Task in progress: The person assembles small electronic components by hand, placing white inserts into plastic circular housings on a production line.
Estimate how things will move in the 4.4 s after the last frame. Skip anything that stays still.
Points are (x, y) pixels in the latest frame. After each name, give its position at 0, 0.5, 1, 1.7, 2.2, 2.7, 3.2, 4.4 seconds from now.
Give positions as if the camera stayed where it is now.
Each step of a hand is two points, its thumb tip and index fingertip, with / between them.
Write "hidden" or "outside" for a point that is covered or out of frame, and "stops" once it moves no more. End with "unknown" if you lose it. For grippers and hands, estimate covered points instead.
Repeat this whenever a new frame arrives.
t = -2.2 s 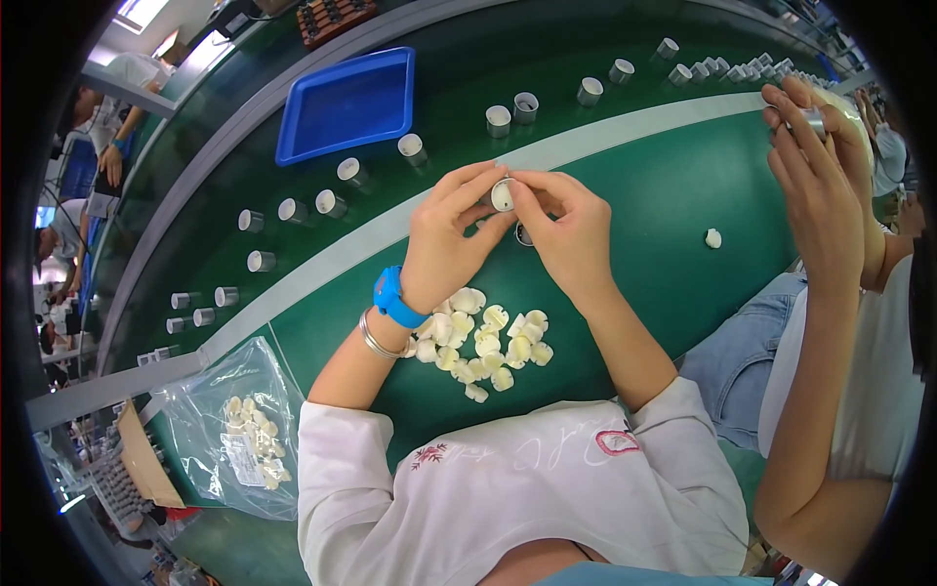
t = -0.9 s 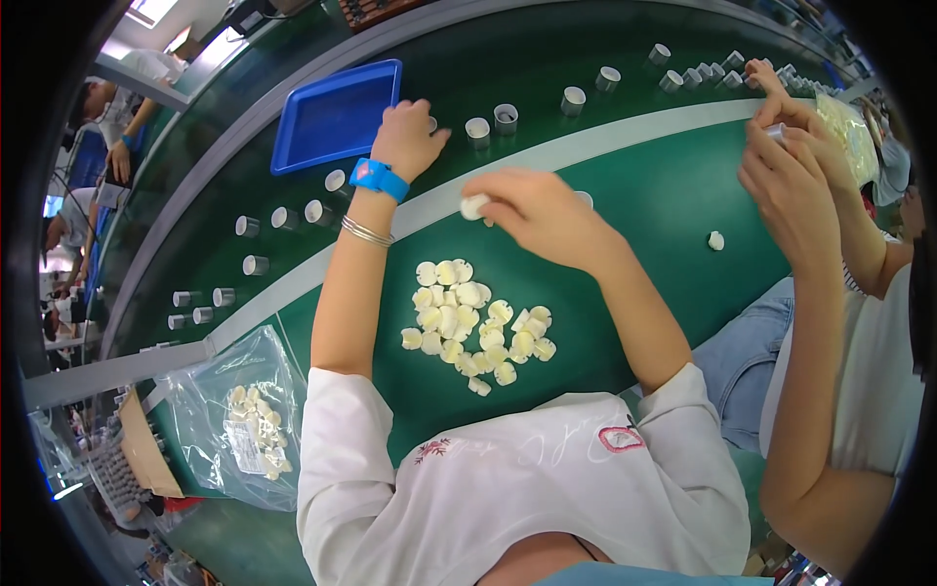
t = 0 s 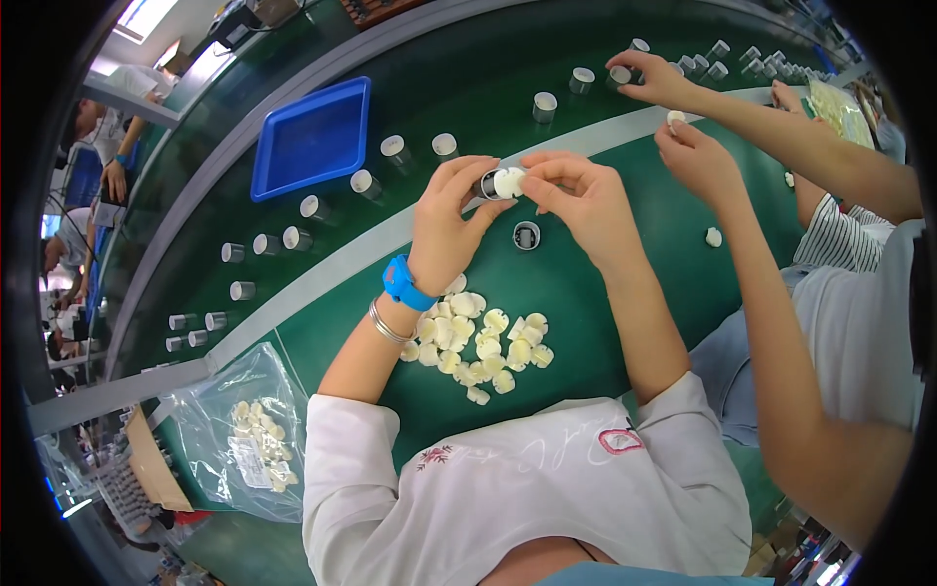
round grey housing: (492, 185) (503, 191) (499, 194) (451, 107) (447, 122) (364, 171) stops
round grey housing: (527, 236) (527, 236) (527, 236) (527, 236) (527, 236) (536, 233) (505, 190) (509, 208)
white round insert: (508, 182) (504, 191) (502, 191) (451, 104) (444, 120) hidden hidden hidden
white round insert: hidden hidden hidden (456, 283) (513, 215) (577, 169) (541, 179) (511, 208)
left hand: (505, 203)/(498, 159) (509, 208)/(508, 168) (492, 200)/(500, 176) (463, 116)/(449, 95) (446, 120)/(436, 94) (535, 252)/(539, 209) (516, 213)/(506, 162) (505, 208)/(512, 188)
right hand: (526, 183)/(524, 180) (514, 186)/(519, 181) (508, 203)/(514, 187) (467, 280)/(457, 270) (520, 229)/(499, 203) (590, 170)/(579, 150) (553, 186)/(551, 185) (522, 208)/(524, 198)

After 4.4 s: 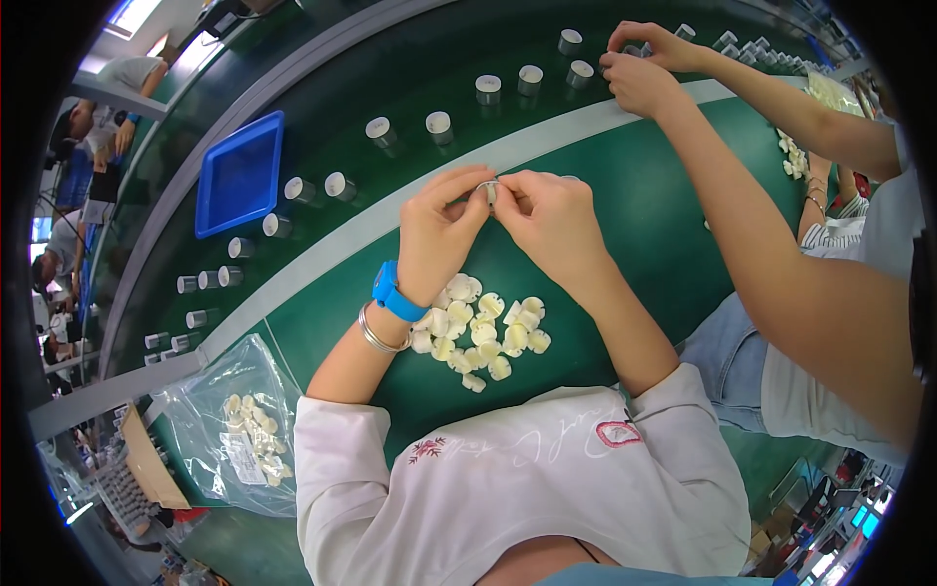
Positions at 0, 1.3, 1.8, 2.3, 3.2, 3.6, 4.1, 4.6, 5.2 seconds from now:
round grey housing: (489, 192) (491, 193) (498, 195) (424, 104) (369, 117) stops
round grey housing: hidden hidden hidden hidden hidden (576, 71) (549, 111) (513, 167) (512, 181)
white round insert: (490, 192) (492, 193) (500, 192) (426, 100) hidden hidden hidden hidden hidden
white round insert: hidden hidden hidden (449, 259) (464, 233) (492, 239) (520, 217) (552, 170) (514, 181)
left hand: (484, 192)/(492, 172) (487, 198)/(494, 173) (490, 202)/(496, 173) (435, 129)/(423, 94) (395, 135)/(395, 119) (460, 99)/(460, 88) (577, 87)/(551, 70) (526, 189)/(515, 136) (516, 198)/(510, 157)
right hand: (502, 192)/(504, 182) (508, 190)/(512, 183) (502, 199)/(510, 189) (505, 189)/(514, 180) (472, 239)/(460, 220) (501, 241)/(498, 233) (528, 228)/(532, 216) (569, 178)/(565, 163) (524, 182)/(529, 171)

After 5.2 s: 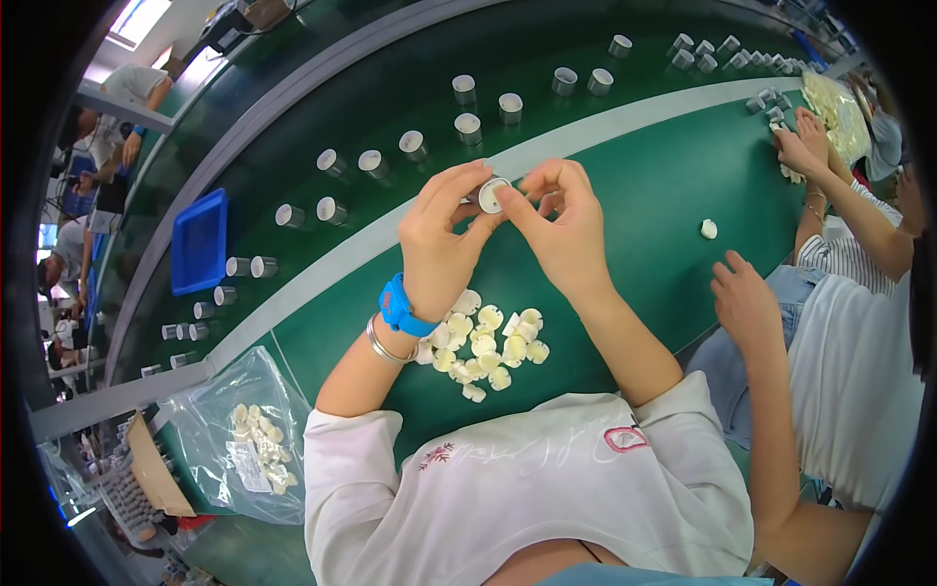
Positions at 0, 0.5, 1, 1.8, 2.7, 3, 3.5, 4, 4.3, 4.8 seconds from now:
round grey housing: (493, 195) (498, 203) (443, 144) hidden (331, 165) stops
round grey housing: (564, 81) (564, 81) (564, 81) (564, 81) (501, 156) (522, 177) (535, 189) (535, 191) (530, 198) (531, 183)
white round insert: (495, 195) (498, 203) (444, 144) hidden hidden hidden hidden hidden hidden hidden
white round insert: hidden hidden (418, 281) (460, 248) (546, 174) (525, 177) (536, 189) (535, 191) (533, 197) (533, 181)
left hand: (499, 212)/(490, 171) (494, 210)/(497, 179) (450, 164)/(438, 131) (390, 104)/(369, 86) (506, 181)/(499, 139) (517, 202)/(521, 161) (519, 206)/(535, 171) (528, 207)/(537, 177) (523, 206)/(530, 179) (529, 199)/(536, 154)
right hand: (505, 196)/(511, 184) (509, 205)/(511, 188) (498, 210)/(497, 191) (465, 257)/(455, 240) (555, 187)/(553, 169) (539, 184)/(542, 180) (544, 193)/(555, 186) (541, 195)/(544, 184) (532, 208)/(541, 195) (565, 187)/(572, 187)

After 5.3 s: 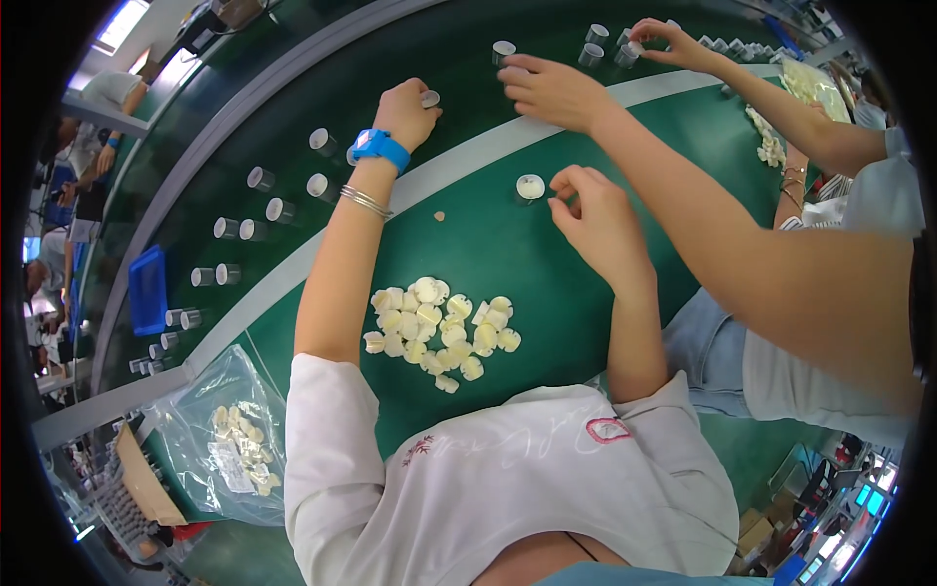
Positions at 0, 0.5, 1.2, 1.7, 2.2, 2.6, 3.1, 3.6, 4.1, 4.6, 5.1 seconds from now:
round grey housing: (530, 189) (604, 168) (656, 150) (656, 150) (656, 150) (656, 150) (656, 150) (656, 150) (656, 150) hidden hidden
round grey housing: (590, 54) (590, 54) (590, 54) (590, 54) (590, 54) (584, 58) (536, 118) (552, 140) (570, 140) (579, 146) (573, 113)
white round insert: hidden hidden hidden hidden (583, 230) (602, 137) (593, 129) (550, 143) (554, 144) (557, 150) (544, 119)
pile of white inserts: (439, 330) (439, 330) (460, 319) (463, 309) (526, 277) stops
left hand: (436, 108)/(427, 93) (423, 168)/(410, 122) (512, 380)/(500, 313) (509, 345)/(533, 304) (522, 247)/(522, 190) (588, 81)/(564, 52) (554, 137)/(535, 93) (544, 169)/(539, 127) (546, 160)/(551, 125) (554, 158)/(554, 132) (549, 137)/(544, 100)
right hand: (554, 205)/(560, 190) (587, 176)/(613, 151) (546, 331)/(544, 302) (540, 333)/(544, 318) (586, 239)/(582, 222) (606, 145)/(612, 137) (608, 134)/(603, 125) (567, 147)/(565, 142) (568, 143)/(569, 137) (570, 156)/(572, 141) (594, 165)/(590, 144)

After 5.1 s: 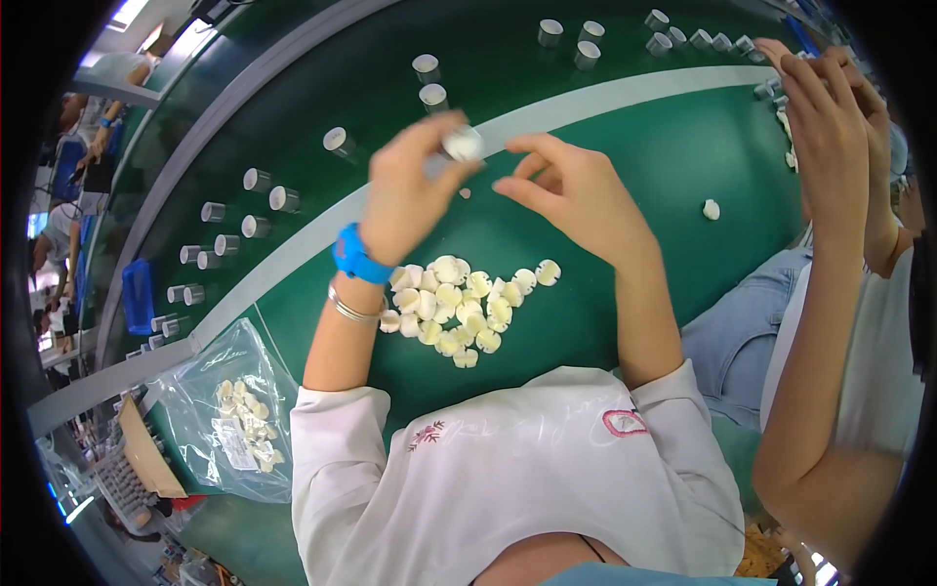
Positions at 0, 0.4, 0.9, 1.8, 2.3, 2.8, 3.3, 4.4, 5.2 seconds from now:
round grey housing: (463, 144) (379, 92) (381, 92) stops
round grey housing: (659, 44) (659, 44) (659, 44) (599, 96) (582, 138) (592, 134) (589, 147) hidden (554, 37)
round grey housing: hidden hidden (688, 39) (688, 39) (688, 39) (688, 39) (688, 39) (688, 39) (658, 69)
white round insert: (464, 144) (378, 91) hidden hidden hidden hidden hidden hidden hidden
white round insert: (548, 272) (560, 271) (606, 180) (671, 133) (606, 130) (613, 128) (604, 140) hidden hidden
white round insert: hidden hidden (616, 247) (616, 247) (616, 247) (616, 247) (616, 247) (652, 167) (727, 111)
left hand: (470, 163)/(463, 121) (389, 99)/(371, 87) (431, 71)/(421, 43) (612, 119)/(612, 88) (567, 161)/(575, 117) (574, 155)/(585, 115) (570, 154)/(578, 132) (502, 51)/(484, 25) (650, 88)/(645, 62)
right hand: (518, 194)/(519, 168) (563, 292)/(558, 260) (601, 187)/(597, 179) (653, 150)/(652, 138) (590, 145)/(594, 142) (595, 139)/(593, 127) (585, 155)/(590, 143) (617, 188)/(607, 171) (693, 127)/(690, 109)

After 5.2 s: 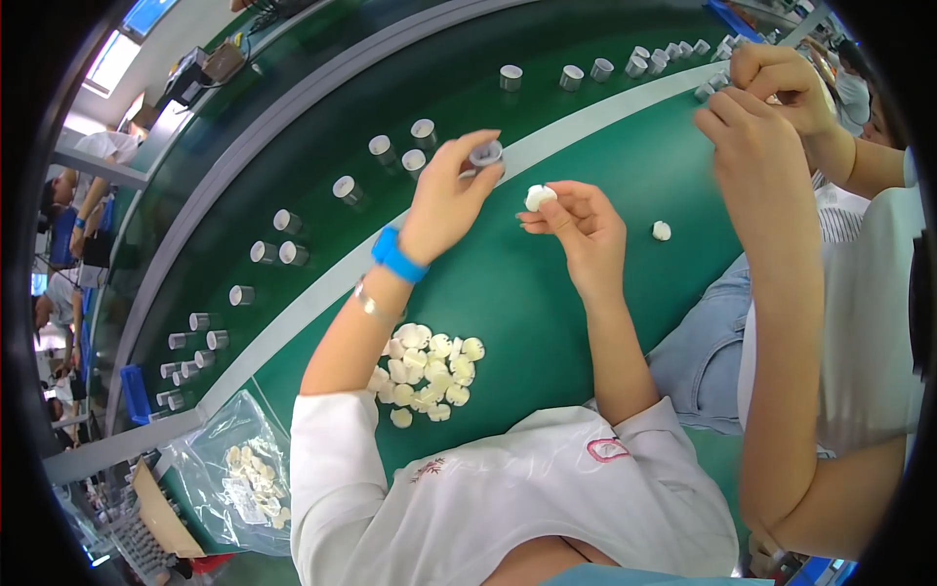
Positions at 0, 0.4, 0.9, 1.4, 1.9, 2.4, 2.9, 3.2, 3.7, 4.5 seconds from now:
round grey housing: (486, 154) (435, 202) (452, 199) (468, 197) (474, 204) (464, 130) (454, 105) (448, 116) stops
white round insert: (540, 198) (459, 201) (452, 198) (468, 198) (475, 204) (466, 129) (455, 119) (447, 112) stops
white round insert: hidden hidden hidden hidden (508, 310) (508, 310) (520, 283) (545, 249) hidden hidden
pile of white inserts: (425, 372) (425, 372) (425, 372) (425, 372) (425, 372) (425, 372) (425, 372) (425, 372) (466, 323) (511, 272)
left hand: (502, 167)/(495, 136) (451, 220)/(438, 182) (459, 214)/(451, 181) (464, 203)/(467, 179) (473, 206)/(477, 180) (470, 150)/(461, 120) (458, 112)/(439, 94) (451, 304)/(376, 213) (497, 378)/(433, 297) (502, 294)/(489, 236)
right hand: (548, 202)/(548, 178) (484, 199)/(481, 190) (467, 197)/(476, 188) (479, 197)/(482, 186) (486, 202)/(493, 193) (529, 251)/(527, 222) (527, 300)/(524, 286) (550, 250)/(541, 239) (500, 297)/(496, 294) (545, 232)/(539, 228)

